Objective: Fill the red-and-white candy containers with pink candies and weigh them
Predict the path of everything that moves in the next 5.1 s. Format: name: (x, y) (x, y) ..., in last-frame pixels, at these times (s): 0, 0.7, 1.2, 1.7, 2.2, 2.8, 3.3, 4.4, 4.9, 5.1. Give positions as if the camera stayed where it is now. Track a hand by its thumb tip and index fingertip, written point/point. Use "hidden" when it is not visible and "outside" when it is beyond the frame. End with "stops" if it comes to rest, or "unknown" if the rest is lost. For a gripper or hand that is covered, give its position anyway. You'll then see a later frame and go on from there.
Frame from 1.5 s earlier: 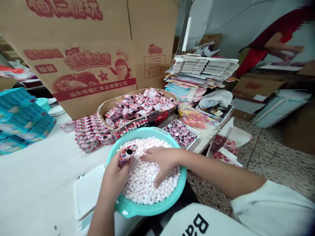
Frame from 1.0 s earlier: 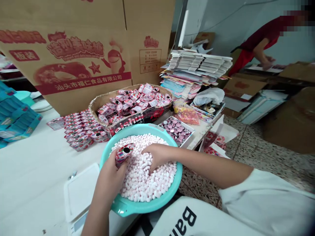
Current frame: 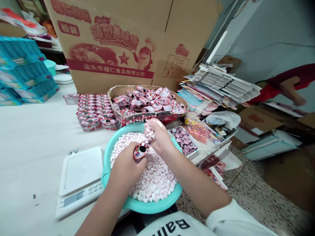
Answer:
red-and-white candy container: (141, 151) (142, 151) (142, 153) (142, 152) (143, 151) (140, 151) (140, 152) (141, 152) (77, 161) (77, 164)
handful of pink candies: (150, 132) (148, 135) (146, 137) (148, 135) (144, 142) hidden hidden hidden hidden hidden
left hand: (142, 156)/(143, 149) (142, 156)/(142, 152) (143, 156)/(141, 153) (143, 155)/(142, 152) (143, 155)/(143, 149) (142, 154)/(141, 148) (144, 154)/(142, 149) (145, 155)/(145, 148) (84, 165)/(78, 155) (72, 166)/(66, 148)
right hand: (148, 122)/(151, 122) (147, 126)/(151, 125) (147, 126)/(151, 127) (150, 124)/(151, 127) (153, 122)/(150, 135) (147, 146)/(143, 145) (146, 146)/(143, 146) (146, 143)/(145, 143) (147, 148)/(144, 140) (147, 143)/(145, 138)

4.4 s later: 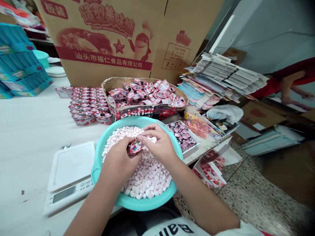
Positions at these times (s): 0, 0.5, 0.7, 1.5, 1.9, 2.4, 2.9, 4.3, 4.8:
red-and-white candy container: (135, 147) (64, 156) (65, 159) (67, 157) (73, 150) (116, 142) (110, 140) (100, 144) (62, 157)
left hand: (139, 149)/(139, 142) (71, 160)/(66, 150) (59, 161)/(53, 143) outside/(13, 157) (75, 155)/(78, 148) (110, 140)/(122, 135) (101, 139)/(115, 134) (105, 147)/(110, 136) (67, 161)/(62, 143)
right hand: (139, 136)/(139, 136) (142, 142)/(139, 134) (142, 137)/(140, 132) (136, 148)/(137, 146) (138, 148)/(137, 145) (140, 150)/(137, 146) (142, 150)/(137, 146) (143, 150)/(138, 146) (137, 154)/(136, 145)

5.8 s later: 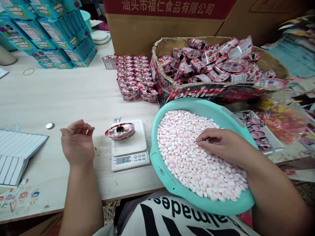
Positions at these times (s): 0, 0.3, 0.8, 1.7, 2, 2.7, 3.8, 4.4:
right hand: (198, 143)/(197, 144) (198, 142)/(198, 144) (198, 133)/(200, 132) (115, 131)/(113, 135) (121, 128)/(115, 129) (187, 150)/(184, 151) (127, 128)/(125, 138) (172, 121)/(170, 124)

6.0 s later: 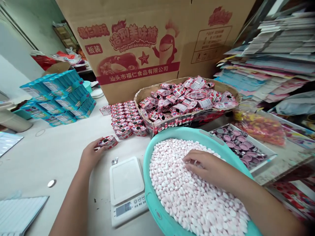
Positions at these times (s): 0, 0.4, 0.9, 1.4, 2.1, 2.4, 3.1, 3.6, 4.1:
red-and-white candy container: hidden hidden hidden hidden (169, 170) (163, 156) (181, 165) (189, 172) (186, 171)
handful of pink candies: hidden hidden hidden hidden hidden hidden (191, 163) (202, 142) (197, 149)
right hand: (185, 165)/(183, 165) (187, 165)/(184, 167) (171, 108)/(168, 107) (150, 108)/(151, 105) (200, 189)/(177, 140) (183, 181)/(168, 149) (190, 182)/(183, 168) (196, 134)/(198, 132) (194, 133)/(200, 137)

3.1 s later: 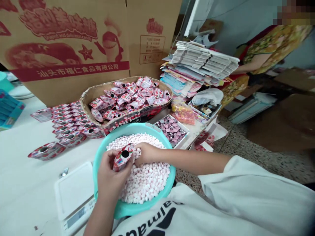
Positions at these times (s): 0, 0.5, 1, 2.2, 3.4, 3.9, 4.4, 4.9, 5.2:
red-and-white candy container: (124, 157) (132, 161) (129, 161) (128, 160) (126, 158) (122, 162) (122, 159) (101, 161) (39, 177)
handful of pink candies: (137, 153) (140, 135) (133, 142) hidden hidden hidden hidden hidden hidden
left hand: (131, 159)/(118, 156) (134, 163)/(130, 159) (134, 160)/(129, 157) (133, 161)/(126, 158) (131, 160)/(122, 158) (129, 162)/(120, 158) (130, 159)/(118, 158) (111, 163)/(93, 155) (50, 175)/(34, 172)
right hand: (136, 167)/(131, 158) (134, 130)/(139, 128) (129, 130)/(136, 132) (132, 124)/(127, 133) (134, 144)/(130, 144) (125, 151)/(119, 153) (126, 155)/(120, 152) (137, 140)/(137, 136) (134, 140)/(133, 138)

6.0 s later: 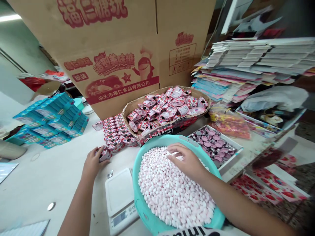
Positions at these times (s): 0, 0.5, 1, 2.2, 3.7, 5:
red-and-white candy container: hidden hidden (164, 113) (134, 167) (147, 169) (160, 175)
handful of pink candies: hidden hidden hidden hidden (170, 171) (168, 152)
right hand: (168, 155)/(166, 152) (168, 116)/(164, 113) (164, 124)/(164, 116) (167, 202)/(152, 190) (164, 158)/(154, 172) (172, 138)/(166, 137)

